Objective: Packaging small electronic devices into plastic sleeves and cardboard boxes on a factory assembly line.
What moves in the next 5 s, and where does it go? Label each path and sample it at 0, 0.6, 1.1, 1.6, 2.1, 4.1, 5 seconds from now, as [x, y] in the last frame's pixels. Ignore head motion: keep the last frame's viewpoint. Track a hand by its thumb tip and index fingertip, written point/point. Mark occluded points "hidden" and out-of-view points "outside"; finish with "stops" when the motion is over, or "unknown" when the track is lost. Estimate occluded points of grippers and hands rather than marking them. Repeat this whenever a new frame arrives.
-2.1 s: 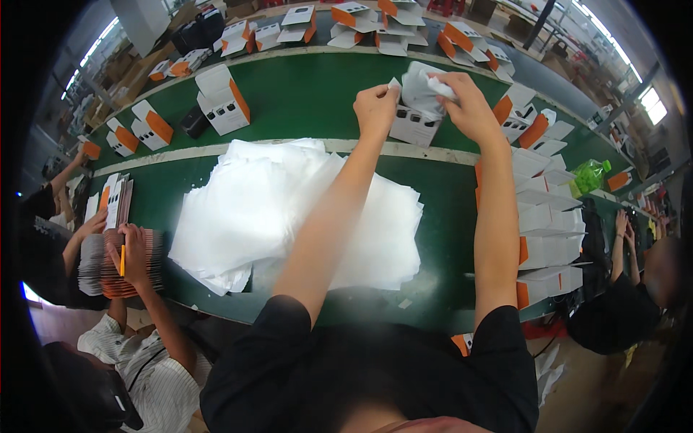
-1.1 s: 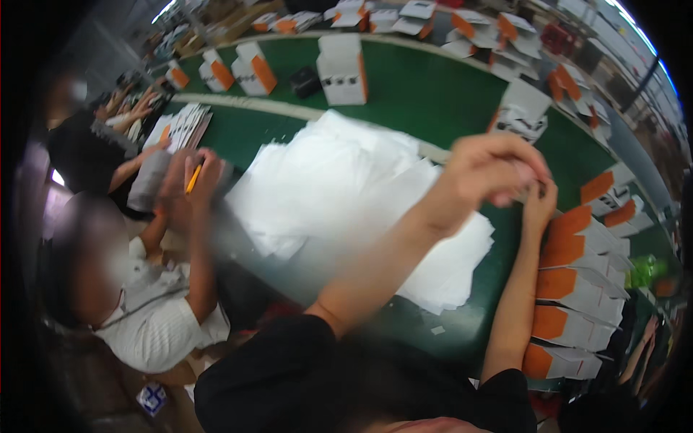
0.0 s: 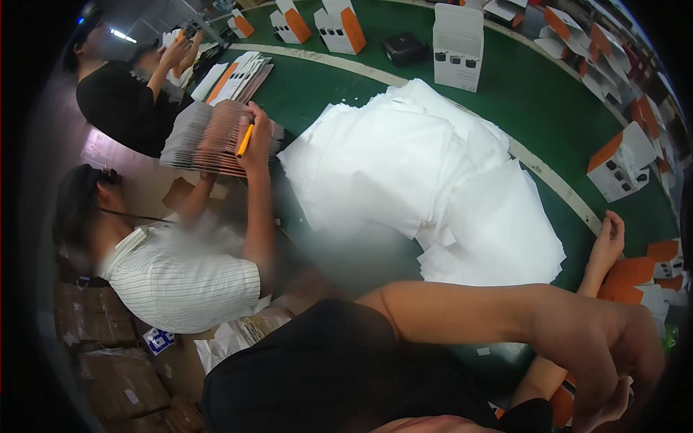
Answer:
black electronic device: [405, 49] [405, 49] [405, 49] [405, 49] hidden [656, 254] [613, 214]
right hand: [607, 224]/[608, 220] [606, 221]/[605, 215] [605, 215]/[604, 211] [600, 219]/[603, 217] [605, 214]/[604, 210] [663, 253]/[662, 231] [615, 202]/[604, 195]

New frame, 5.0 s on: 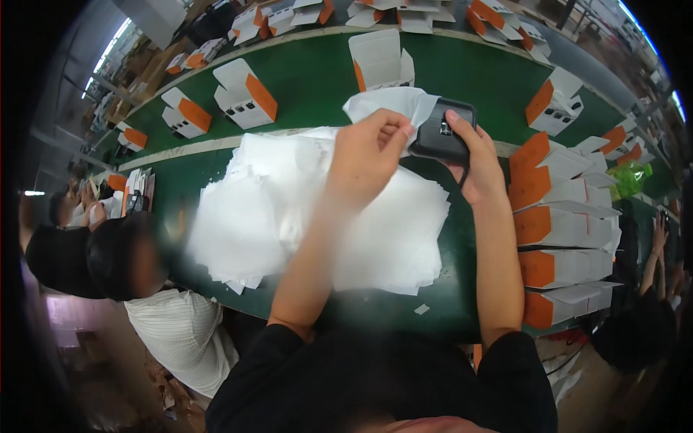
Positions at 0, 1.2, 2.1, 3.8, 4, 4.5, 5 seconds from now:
white and orange cardboard box: [381, 65] [381, 65] [436, 89] [438, 102] [443, 101] [428, 93] [443, 92]
black electronic device: [444, 130] [410, 137] [484, 48] [432, 76] [436, 70] [437, 59] [472, 19]
white plastic sleeve: [388, 108] [393, 125] [485, 46] [433, 74] [440, 70] [448, 55] [485, 22]
left hand: [404, 128]/[401, 123] [388, 128]/[391, 134] [430, 62]/[397, 54] [421, 80]/[420, 80] [425, 83]/[427, 86] [432, 82]/[416, 64] [446, 111]/[426, 90]
right hand: [448, 116]/[443, 116] [430, 139]/[426, 137] [486, 57]/[511, 30] [445, 88]/[429, 58] [453, 96]/[434, 60] [450, 81]/[435, 41] [480, 28]/outside

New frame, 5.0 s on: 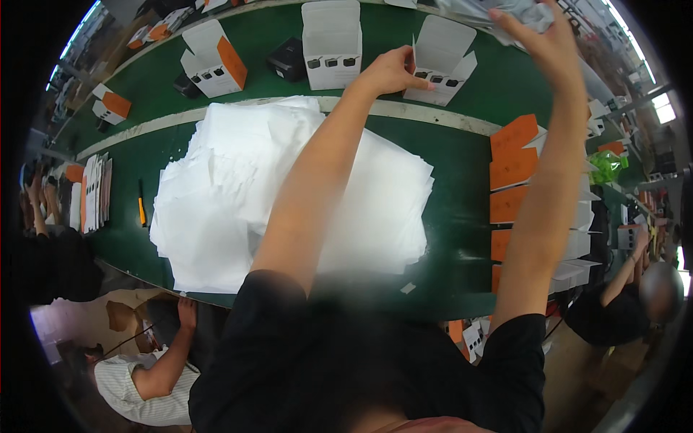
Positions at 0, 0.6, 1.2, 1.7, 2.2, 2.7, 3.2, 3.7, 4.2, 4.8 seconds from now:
white and orange cardboard box: [440, 70] [443, 80] [549, 99] stops
black electronic device: [514, 13] [453, 51] hidden hidden hidden hidden hidden hidden hidden hidden
black electronic device: [288, 60] [288, 60] [288, 60] [337, 64] [304, 55] [469, 87] [438, 99] [486, 115] [435, 100] [454, 82]
white plastic sleeve: [500, 13] [448, 47] hidden hidden hidden hidden hidden hidden hidden hidden
white plastic sleeve: hidden hidden hidden hidden hidden [368, 154] [376, 96] [401, 89] [400, 86] [460, 96]
left hand: [434, 90]/[413, 67] [439, 90]/[426, 64] [434, 104]/[428, 105] [382, 187]/[371, 168] [383, 180]/[380, 172] [390, 166]/[379, 166] [373, 90]/[370, 93] [387, 87]/[380, 84] [431, 120]/[425, 119] [489, 92]/[481, 92]
right hand: [496, 18]/outside [464, 65]/[456, 41] [484, 90]/[487, 86] [330, 61]/[319, 33] [305, 62]/[296, 28] [493, 84]/[473, 79] [457, 88]/[436, 88] [516, 104]/[478, 85] [447, 77]/[434, 77] [433, 108]/[442, 87]

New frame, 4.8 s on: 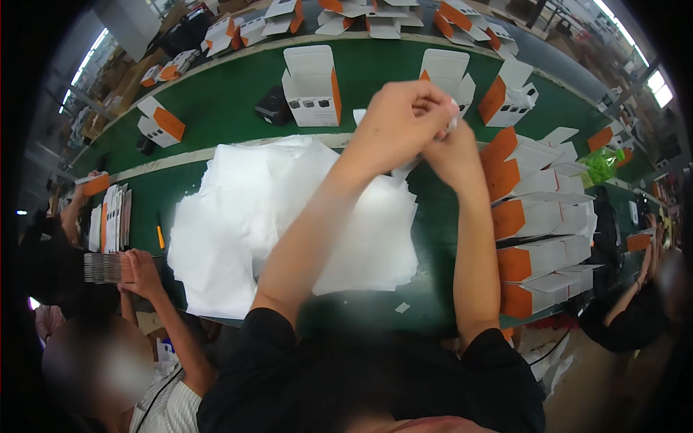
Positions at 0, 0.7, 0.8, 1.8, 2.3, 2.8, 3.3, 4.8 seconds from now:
white and orange cardboard box: [446, 76] [434, 113] [436, 114] [528, 110] stops
white and orange cardboard box: [312, 89] [312, 89] [312, 89] [312, 89] [312, 89] [312, 89] [312, 89] [395, 105]
black electronic device: [431, 105] [453, 84] [451, 87] hidden hidden hidden hidden hidden
black electronic device: [273, 106] [273, 106] [273, 106] [311, 102] [281, 120] [398, 206] [400, 182] [421, 50]
white plastic sleeve: [446, 117] [452, 83] [450, 86] [480, 90] stops
white plastic sleeve: hidden hidden hidden hidden hidden [367, 171] [388, 171] [407, 47]
left hand: [456, 109]/[451, 111] [411, 80]/[410, 86] [411, 80]/[408, 85] [369, 222]/[360, 200] [360, 220]/[359, 210] [358, 178]/[356, 172] [381, 152]/[381, 149] [365, 61]/[371, 60]
right hand: [411, 134]/[420, 112] [454, 100]/[451, 70] [446, 102]/[445, 73] [300, 112]/[320, 101] [299, 101]/[306, 66] [412, 195]/[401, 185] [409, 179]/[400, 149] [411, 66]/[424, 40]

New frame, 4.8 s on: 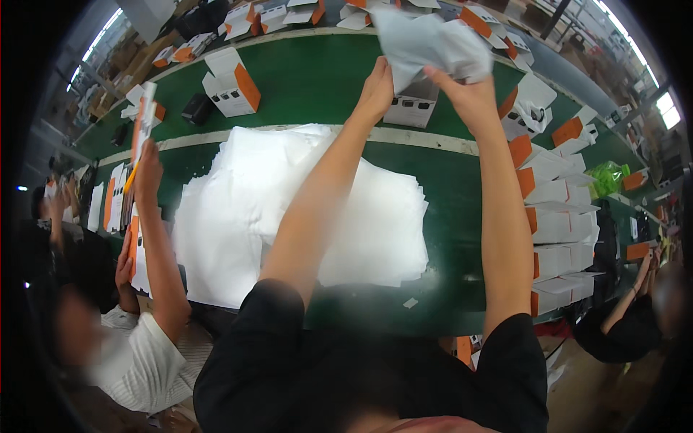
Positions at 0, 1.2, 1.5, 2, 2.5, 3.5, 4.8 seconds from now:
white and orange cardboard box: [412, 103] [433, 105] [440, 88] [453, 77] [466, 76] [515, 102] [515, 102]
black electronic device: [449, 52] [443, 97] hidden hidden hidden hidden hidden
black electronic device: [197, 108] [197, 108] [197, 108] [197, 108] [197, 108] [228, 115] [410, 202]
white plastic sleeve: [431, 48] [439, 95] [438, 87] [461, 73] [475, 73] hidden hidden
left hand: [385, 58]/[391, 57] [417, 108]/[414, 99] [413, 96]/[415, 69] [381, 203]/[378, 188] [376, 206]/[374, 197] [377, 208]/[377, 200] [386, 184]/[384, 177]
right hand: [433, 66]/[447, 43] [448, 100]/[464, 78] [429, 111]/[446, 90] [452, 96]/[471, 83] [471, 98]/[481, 88] [227, 99]/[232, 86] [410, 187]/[412, 177]

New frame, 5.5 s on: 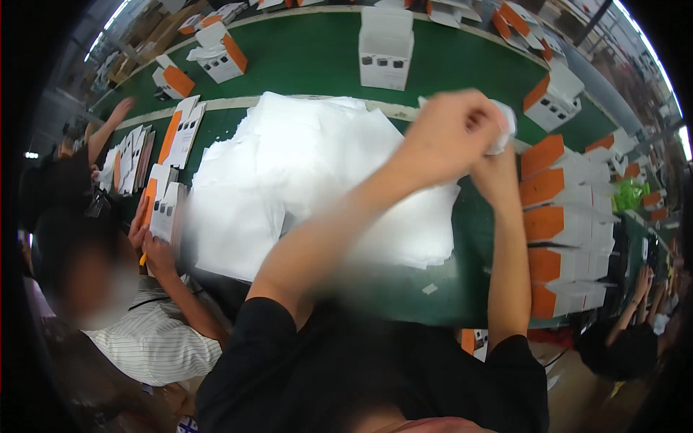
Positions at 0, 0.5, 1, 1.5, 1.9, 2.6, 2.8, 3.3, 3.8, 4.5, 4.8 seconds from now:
white and orange cardboard box: [386, 51] [394, 65] [396, 57] [392, 79] stops
black electronic device: [495, 127] [412, 16] hidden hidden hidden hidden hidden hidden hidden hidden hidden
white plastic sleeve: [498, 124] [383, 6] [407, 36] [430, 69] [430, 69] [430, 69] [430, 69] [430, 69] hidden hidden hidden
left hand: [488, 116]/[491, 118] [378, 38]/[367, 37] [388, 37]/[387, 41] [445, 170]/[445, 142] [439, 189]/[438, 161] [435, 192]/[435, 164] [434, 192]/[432, 164] unknown
right hand: [457, 142]/[465, 123] [405, 24]/[418, 5] [440, 50]/[444, 42] [492, 97]/[492, 94] [490, 100]/[490, 97] [484, 103]/[484, 102] [485, 102]/[484, 103] [490, 104]/[487, 109] [475, 103]/[473, 105] [460, 96]/[462, 99] [457, 95]/[458, 97]

